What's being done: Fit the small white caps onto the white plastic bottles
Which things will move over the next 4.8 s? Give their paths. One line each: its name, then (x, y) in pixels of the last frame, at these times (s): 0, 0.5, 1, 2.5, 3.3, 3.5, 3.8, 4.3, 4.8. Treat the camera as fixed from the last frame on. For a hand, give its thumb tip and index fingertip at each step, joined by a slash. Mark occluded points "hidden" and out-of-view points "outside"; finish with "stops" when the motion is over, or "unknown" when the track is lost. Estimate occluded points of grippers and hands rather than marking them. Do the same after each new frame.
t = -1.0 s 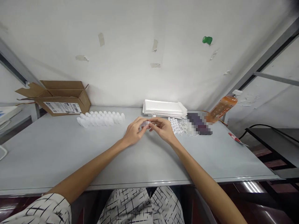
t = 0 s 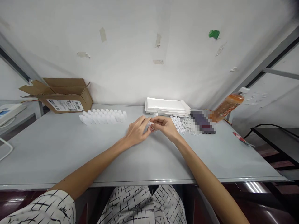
small white plastic bottle: (148, 124) (148, 121) (147, 122) (149, 122) (148, 124) (148, 123) (148, 123) (147, 121) (143, 120)
left hand: (149, 126)/(152, 121) (149, 123)/(153, 115) (149, 122)/(152, 121) (147, 123)/(154, 119) (148, 125)/(152, 122) (147, 125)/(151, 123) (147, 125)/(152, 124) (150, 122)/(151, 120) (146, 119)/(148, 120)
right hand: (150, 125)/(150, 122) (152, 121)/(151, 121) (152, 121)/(152, 122) (153, 122)/(153, 121) (151, 123)/(151, 122) (151, 123)/(151, 121) (150, 123)/(150, 120) (156, 117)/(154, 116) (166, 114)/(163, 114)

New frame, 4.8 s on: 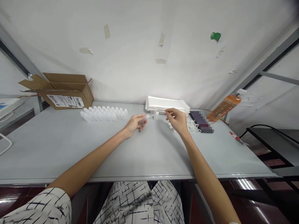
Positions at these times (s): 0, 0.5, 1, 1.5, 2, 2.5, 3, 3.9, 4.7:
small white plastic bottle: (144, 118) (142, 120) (143, 121) (146, 124) (146, 124) (148, 126) (146, 127) hidden hidden
small white bottle cap: hidden (170, 126) (170, 126) (169, 127) (159, 118) (150, 125) (149, 126) stops
left hand: (147, 117)/(148, 118) (150, 119)/(141, 123) (151, 122)/(145, 126) (151, 125)/(143, 129) (151, 126)/(146, 129) (151, 128)/(148, 132) (147, 129)/(144, 132) (144, 127)/(143, 129) (144, 127)/(143, 129)
right hand: (167, 113)/(164, 113) (175, 125)/(178, 127) (173, 125)/(172, 127) (171, 124)/(170, 126) (162, 116)/(162, 118) (152, 123)/(152, 124) (149, 126)/(149, 127) (147, 125)/(146, 125) (146, 126)/(146, 124)

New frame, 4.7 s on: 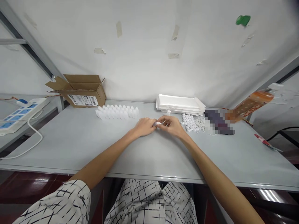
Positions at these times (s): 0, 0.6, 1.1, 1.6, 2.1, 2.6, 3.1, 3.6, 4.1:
small white plastic bottle: hidden hidden hidden hidden hidden hidden hidden (154, 121) (148, 116)
small white bottle cap: (158, 124) (158, 124) (157, 125) (157, 123) (158, 124) (157, 125) (159, 126) (157, 119) (147, 111)
left hand: (155, 126)/(153, 128) (154, 125)/(152, 128) (155, 125)/(153, 128) (154, 124)/(152, 127) (153, 125)/(153, 128) (151, 126)/(154, 128) (155, 128)/(156, 130) (162, 123)/(157, 127) (156, 113)/(154, 119)
right hand: (157, 125)/(157, 123) (158, 121)/(159, 124) (158, 122)/(161, 129) (158, 122)/(162, 127) (157, 123)/(164, 129) (156, 122)/(164, 130) (157, 124)/(164, 130) (161, 118)/(168, 130) (158, 122)/(156, 123)

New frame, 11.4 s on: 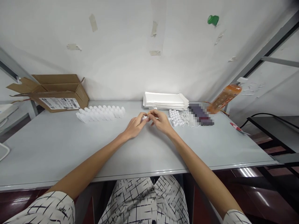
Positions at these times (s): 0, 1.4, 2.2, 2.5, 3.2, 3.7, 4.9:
small white plastic bottle: (143, 118) (141, 115) (147, 111) (148, 113) stops
small white bottle cap: (145, 117) (142, 112) (148, 108) stops
capped white plastic bottle: hidden (155, 112) (160, 116) (158, 117) (158, 109) (154, 112) (154, 112)
tiny white tethered tip cover: (148, 116) (140, 108) hidden hidden hidden hidden hidden
left hand: (147, 118)/(148, 117) (143, 118)/(141, 119) (148, 114)/(147, 110) (150, 116)/(150, 112) (150, 116)/(149, 116) (150, 116)/(149, 116) (122, 111)/(122, 108)
right hand: (148, 115)/(148, 117) (165, 109)/(161, 110) (162, 113)/(165, 114) (158, 115)/(162, 113) (156, 109)/(157, 110) (153, 115)/(153, 113) (158, 113)/(161, 105)

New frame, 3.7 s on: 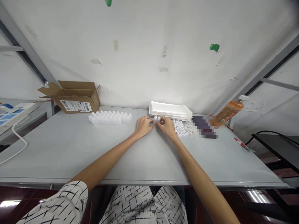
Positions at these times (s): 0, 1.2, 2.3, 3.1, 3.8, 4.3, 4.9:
small white plastic bottle: hidden (127, 119) (132, 126) (143, 122) (141, 122) (145, 126) (146, 127)
tiny white tethered tip cover: hidden hidden hidden (187, 127) (189, 116) (153, 126) (151, 127)
left hand: (154, 124)/(153, 124) (130, 117)/(130, 115) (127, 126)/(134, 125) (144, 122)/(144, 121) (143, 122)/(143, 121) (144, 124)/(148, 128) (145, 125)/(149, 129)
right hand: (158, 123)/(157, 121) (163, 122)/(165, 114) (192, 118)/(190, 118) (188, 126)/(189, 128) (190, 110)/(191, 115) (154, 124)/(157, 128) (152, 125)/(154, 129)

